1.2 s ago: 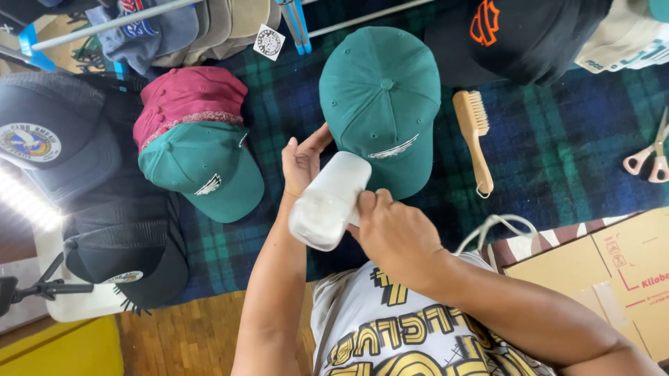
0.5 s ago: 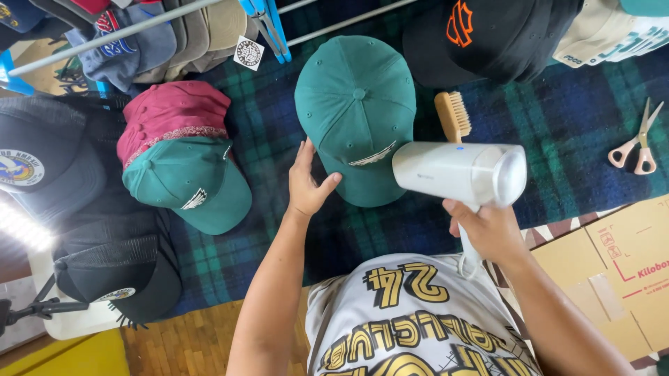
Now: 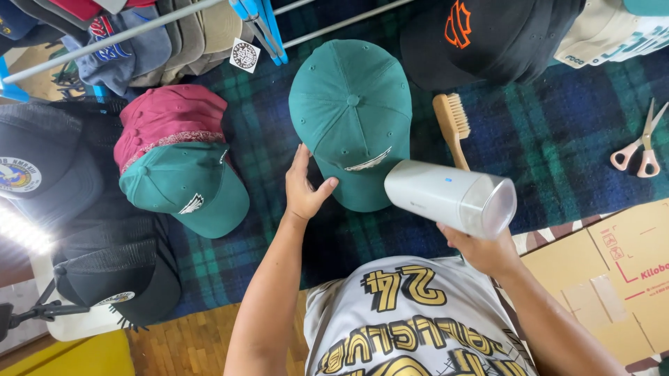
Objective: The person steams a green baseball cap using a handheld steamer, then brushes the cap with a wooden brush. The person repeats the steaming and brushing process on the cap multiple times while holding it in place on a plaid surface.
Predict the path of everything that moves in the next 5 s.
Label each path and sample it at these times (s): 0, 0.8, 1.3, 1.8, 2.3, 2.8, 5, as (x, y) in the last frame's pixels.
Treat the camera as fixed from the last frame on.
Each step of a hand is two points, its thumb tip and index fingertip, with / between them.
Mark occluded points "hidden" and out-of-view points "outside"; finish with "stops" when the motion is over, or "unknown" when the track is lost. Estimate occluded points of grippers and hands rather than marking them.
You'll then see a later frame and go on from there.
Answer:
white handheld steamer: (452, 198) (443, 194) (413, 203) (372, 213) (463, 162) (458, 174) hidden
left hand: (339, 179)/(309, 133) (341, 181)/(309, 132) (329, 177)/(307, 134) (314, 170)/(309, 132) (316, 171)/(306, 133) (330, 177)/(306, 134) (331, 176)/(312, 136)
right hand: (436, 220)/(451, 245) (441, 199)/(443, 212) (441, 226)/(441, 214) (413, 231)/(406, 220) (456, 193)/(450, 205) (457, 191)/(447, 213) unknown

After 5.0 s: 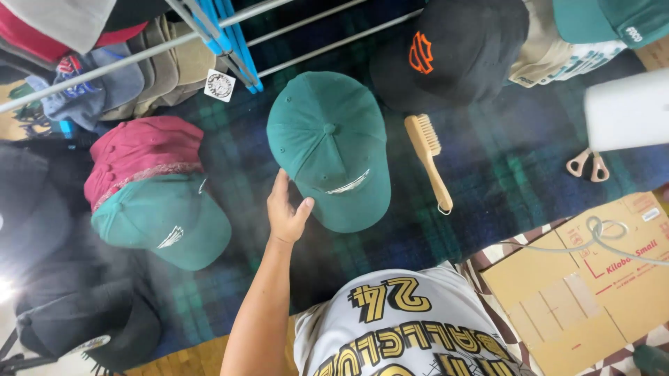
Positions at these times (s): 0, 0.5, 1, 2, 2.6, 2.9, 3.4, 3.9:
wooden brush: (429, 158) (429, 158) (429, 158) (306, 210) (452, 125) (379, 89) (354, 63) (405, 129)
left hand: (311, 197)/(289, 159) (303, 191)/(287, 159) (309, 201)/(314, 190) (264, 203)/(300, 188) (315, 207)/(316, 190) (314, 209)/(314, 192) stops

